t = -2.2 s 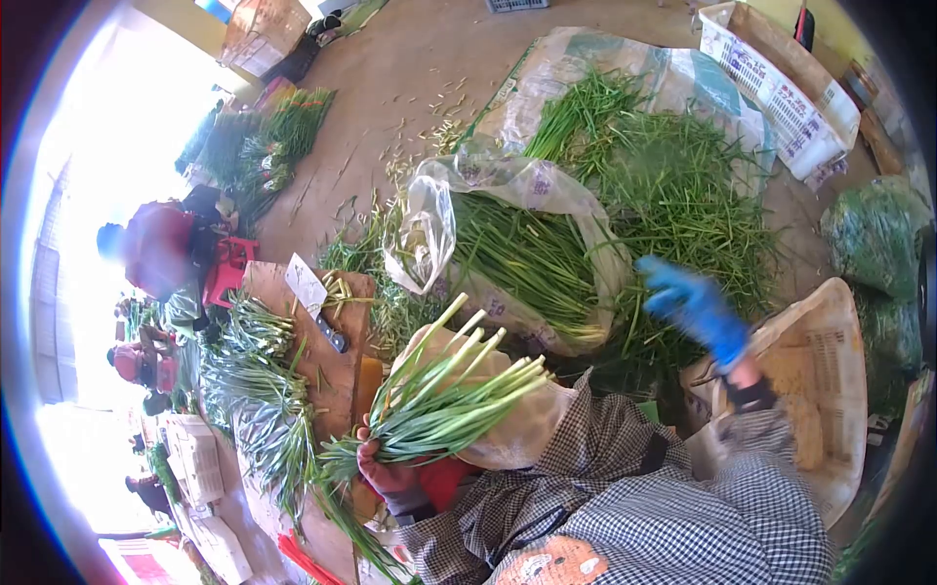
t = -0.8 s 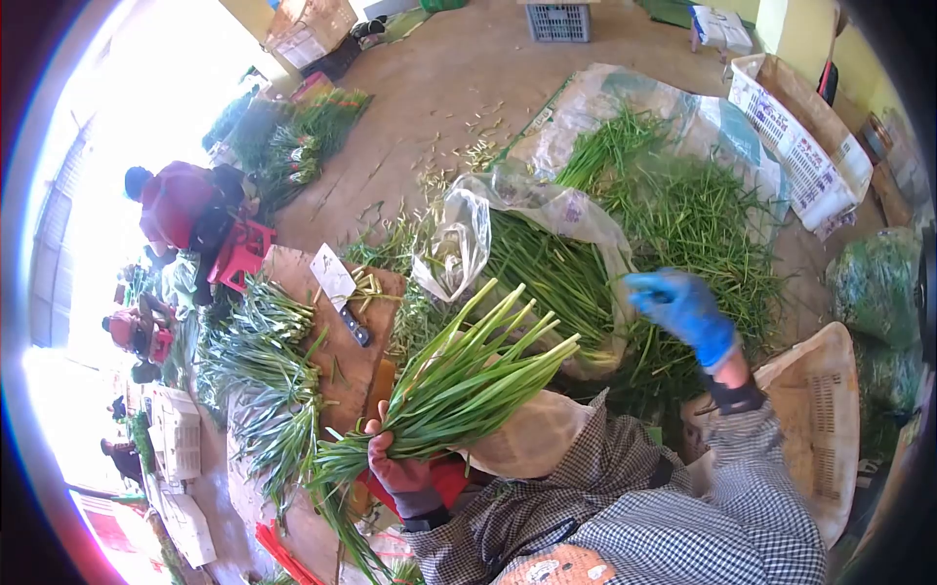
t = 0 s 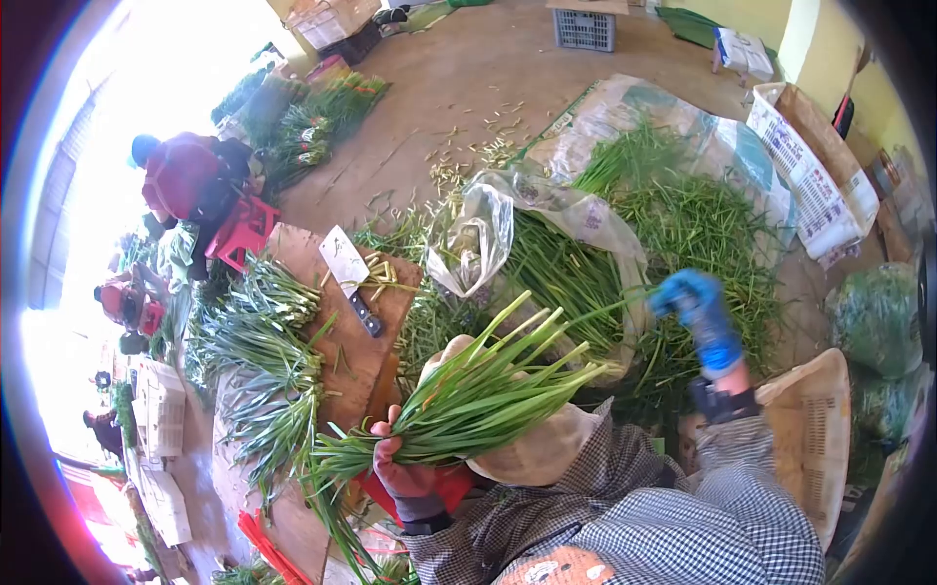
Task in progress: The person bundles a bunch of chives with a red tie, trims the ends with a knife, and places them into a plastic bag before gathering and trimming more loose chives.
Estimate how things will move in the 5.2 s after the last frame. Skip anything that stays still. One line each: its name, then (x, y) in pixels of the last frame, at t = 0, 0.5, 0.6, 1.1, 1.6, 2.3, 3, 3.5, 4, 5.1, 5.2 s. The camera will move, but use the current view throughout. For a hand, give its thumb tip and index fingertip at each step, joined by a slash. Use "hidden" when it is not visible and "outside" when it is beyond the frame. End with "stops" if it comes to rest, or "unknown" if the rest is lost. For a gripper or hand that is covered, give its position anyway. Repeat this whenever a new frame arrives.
bunch of green chives: (461, 407) (460, 416) (456, 419) (464, 417) (462, 422) (446, 434) (451, 441) (443, 448) (432, 443) (682, 227) (683, 228)
left hand: (395, 441)/(383, 426) (391, 435)/(382, 421) (388, 438)/(379, 424) (396, 439)/(386, 424) (398, 444)/(387, 429) (406, 452)/(395, 435) (396, 474)/(380, 458) (391, 469)/(377, 453) (382, 456)/(375, 431) (621, 357)/(597, 315) (653, 370)/(643, 334)
right hand: (668, 288)/(665, 292) (555, 355)/(548, 352) (553, 351)/(548, 350) (693, 289)/(695, 269) (581, 340)/(578, 344) (482, 389)/(483, 378) (655, 341)/(657, 323) (540, 381)/(541, 378) (526, 375)/(514, 321) (661, 275)/(641, 252) (664, 273)/(640, 253)

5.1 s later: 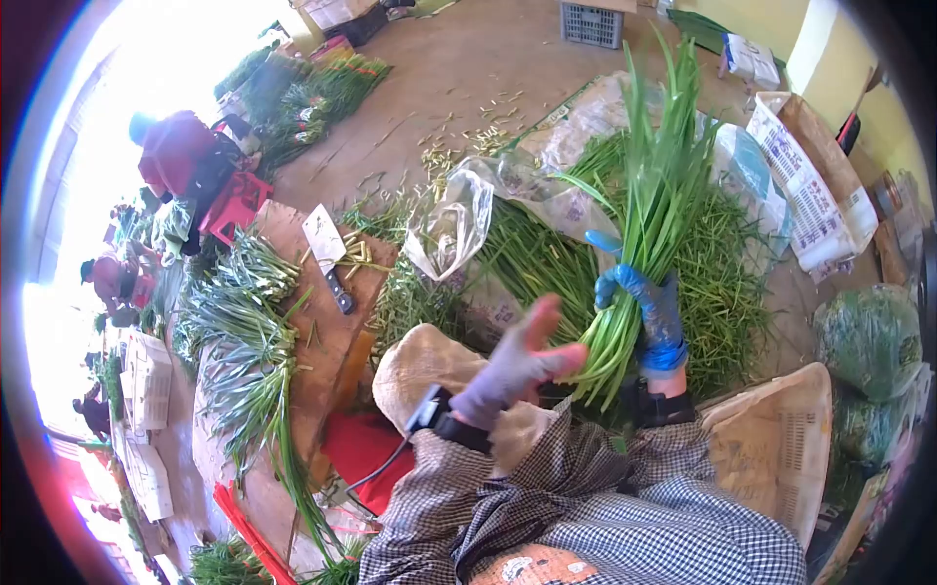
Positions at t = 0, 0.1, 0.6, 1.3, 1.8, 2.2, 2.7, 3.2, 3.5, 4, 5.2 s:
bunch of green chives: (649, 219) (649, 220) (595, 287) (582, 290) (577, 292) (579, 285) (582, 284) (580, 286) (565, 278) (571, 280) (580, 295)
left hand: (576, 349)/(559, 305) (610, 366)/(607, 329) (602, 368)/(596, 355) (598, 362)/(592, 358) (587, 358)/(583, 354) (591, 358)/(587, 353) (592, 350)/(586, 349) (583, 352)/(578, 349) (574, 353)/(568, 344) (577, 350)/(569, 346) (577, 356)/(572, 359)
right hand: (621, 267)/(605, 243) (624, 265)/(604, 244) (589, 335)/(594, 324) (610, 332)/(626, 341) (612, 331)/(613, 342) (613, 312)/(611, 311) (615, 336)/(616, 344) (660, 320)/(656, 322) (633, 346)/(637, 343) (636, 336)/(636, 333) (620, 324)/(625, 318)

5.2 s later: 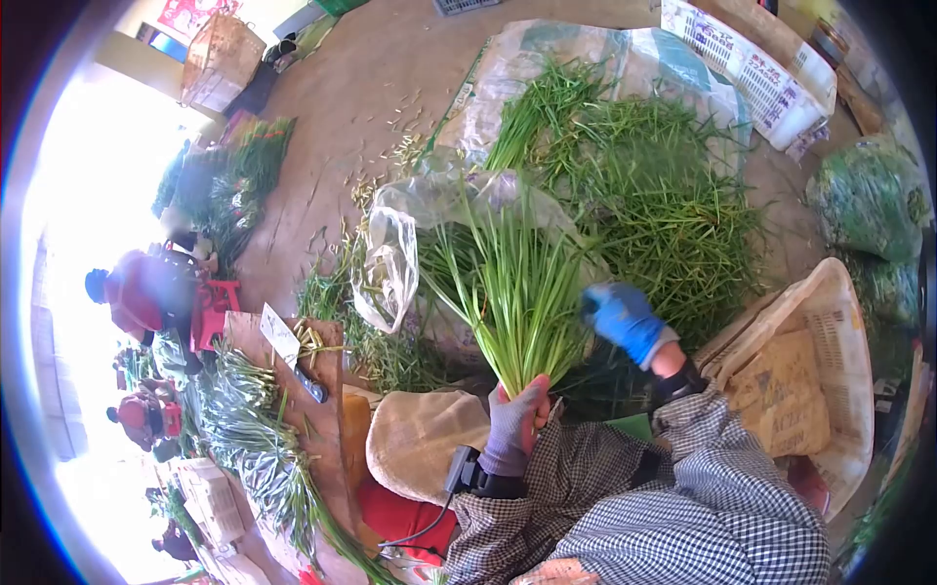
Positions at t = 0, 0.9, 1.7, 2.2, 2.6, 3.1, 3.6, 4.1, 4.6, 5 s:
bunch of green chives: (521, 307) (527, 288) (530, 298) (523, 307) (529, 296) (535, 286) (523, 300) (516, 293) stops
left hand: (540, 376)/(538, 377) (564, 382)/(558, 375) (558, 382)/(545, 361) (547, 379)/(541, 375) (563, 388)/(556, 383) (559, 381)/(567, 374) (550, 372)/(559, 372) (557, 373)/(561, 375) (534, 359)/(550, 371) (539, 363)/(554, 373)
right hand: (582, 316)/(586, 306) (523, 312)/(514, 297) (586, 383)/(586, 372) (582, 362)/(575, 363) (557, 357)/(556, 355) (562, 340)/(558, 342) (579, 334)/(587, 340) (538, 335)/(550, 337) (545, 332)/(543, 329) (563, 292)/(568, 298)

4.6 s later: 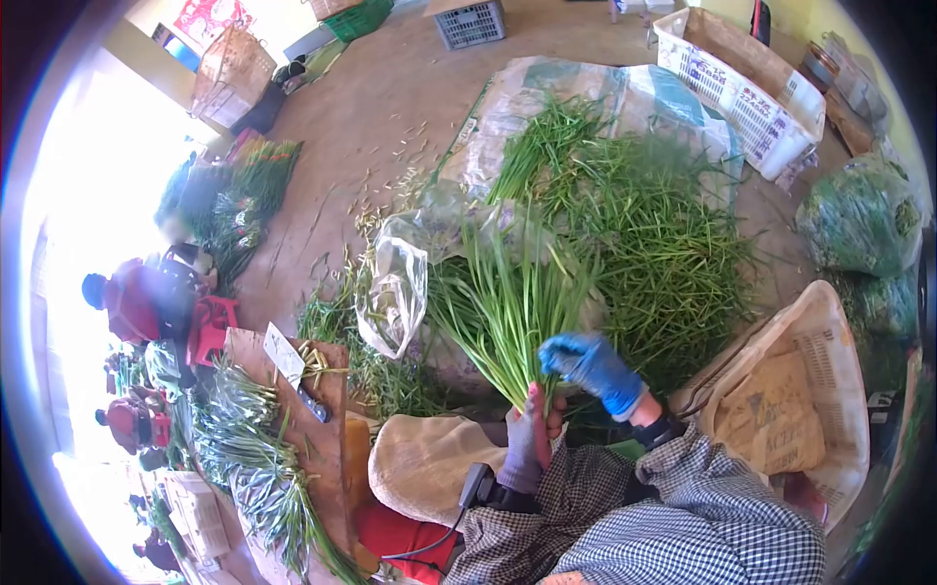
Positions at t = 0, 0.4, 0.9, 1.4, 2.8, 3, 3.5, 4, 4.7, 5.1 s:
bunch of green chives: (515, 322) (517, 323) (514, 325) (514, 330) (509, 322) (511, 326) (541, 312) (589, 306) (500, 353) (466, 368)
left hand: (536, 384)/(550, 396) (541, 387)/(554, 397) (545, 386)/(552, 391) (556, 389)/(549, 388) (526, 382)/(531, 385) (533, 387)/(536, 389) (567, 401)/(548, 379) (595, 433)/(549, 390) (552, 450)/(556, 448) (542, 447)/(542, 440)
right hand: (547, 358)/(544, 355) (564, 321)/(567, 327) (570, 317)/(575, 324) (586, 315)/(597, 317) (606, 333)/(617, 326) (619, 300)/(621, 301) (568, 407)/(565, 376) (571, 388)/(568, 360) (514, 433)/(519, 410) (526, 418)/(536, 405)

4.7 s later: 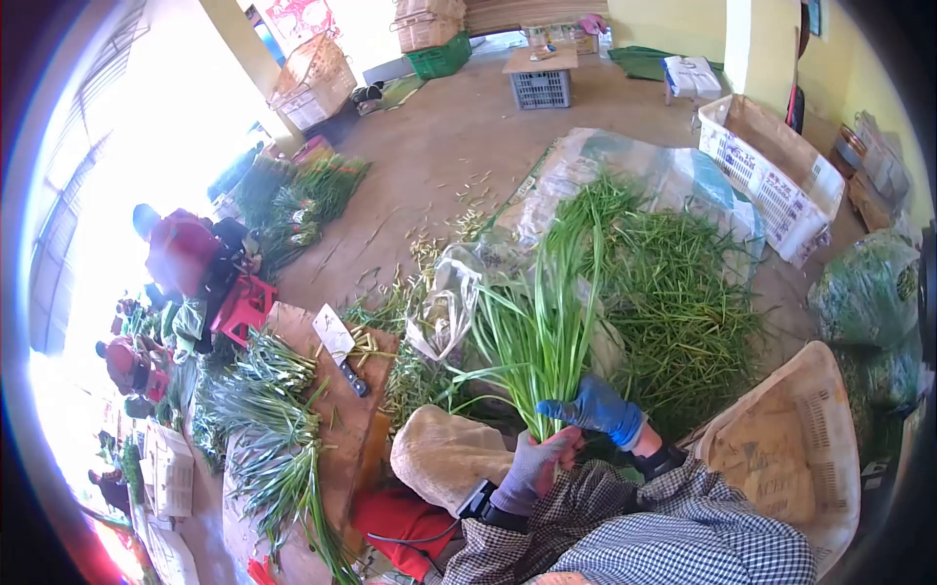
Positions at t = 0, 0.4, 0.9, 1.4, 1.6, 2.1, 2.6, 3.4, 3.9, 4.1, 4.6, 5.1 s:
bunch of green chives: (545, 344) (515, 353) (508, 356) (501, 356) (500, 367) (503, 371) (496, 369) (362, 474) (338, 499) (344, 500) (353, 495) (352, 492)
left hand: (573, 429)/(574, 432) (565, 426)/(564, 425) (557, 422)/(562, 423) (550, 418)/(558, 424) (539, 417)/(557, 428) (552, 425)/(555, 418) (535, 426)/(545, 424) (443, 522)/(427, 504) (408, 533)/(400, 520) (413, 533)/(404, 519) (413, 526)/(408, 515) (412, 526)/(411, 515)
right hand: (546, 407)/(549, 397) (556, 397)/(563, 396) (555, 389)/(562, 392) (545, 401)/(554, 393) (550, 398)/(554, 395) (555, 411)/(557, 397) (542, 415)/(544, 396) (419, 495)/(416, 489) (369, 427)/(376, 434) (345, 464)/(355, 458) (332, 447)/(344, 450) (283, 374)/(284, 377)

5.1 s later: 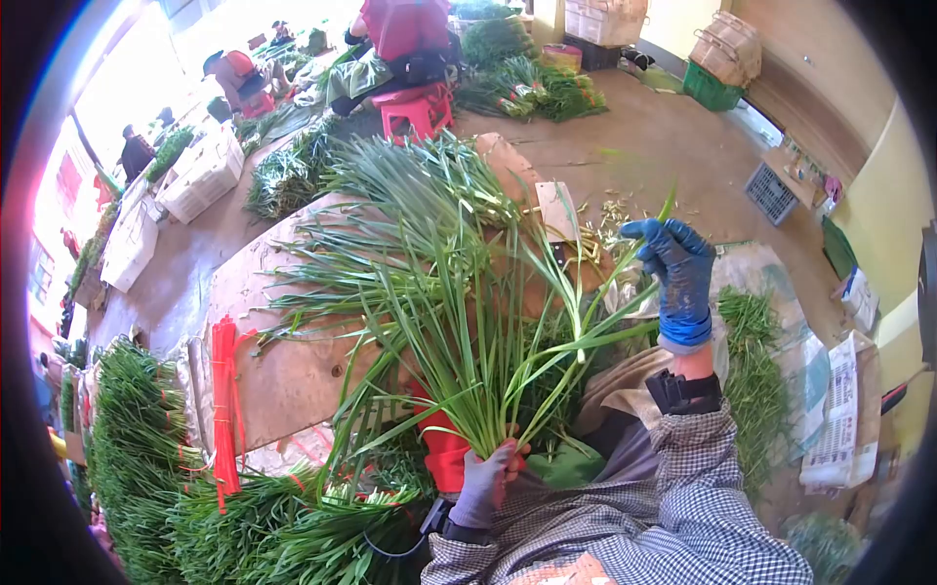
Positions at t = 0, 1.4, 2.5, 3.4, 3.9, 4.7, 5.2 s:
bunch of green chives: (471, 363) (496, 337) (510, 337) (511, 336) (503, 342) (510, 346) (508, 353)
left hand: (512, 443)/(512, 430) (539, 408)/(558, 397) (546, 413)/(556, 413) (546, 410)/(552, 410) (547, 411)/(556, 401) (550, 406)/(562, 392) (551, 406)/(559, 393)
right hand: (648, 229)/(637, 229) (647, 382)/(639, 385) (597, 406)/(583, 411) (560, 411)/(569, 414) (693, 372)/(698, 352) (540, 480)/(544, 480) (553, 447)/(574, 453)

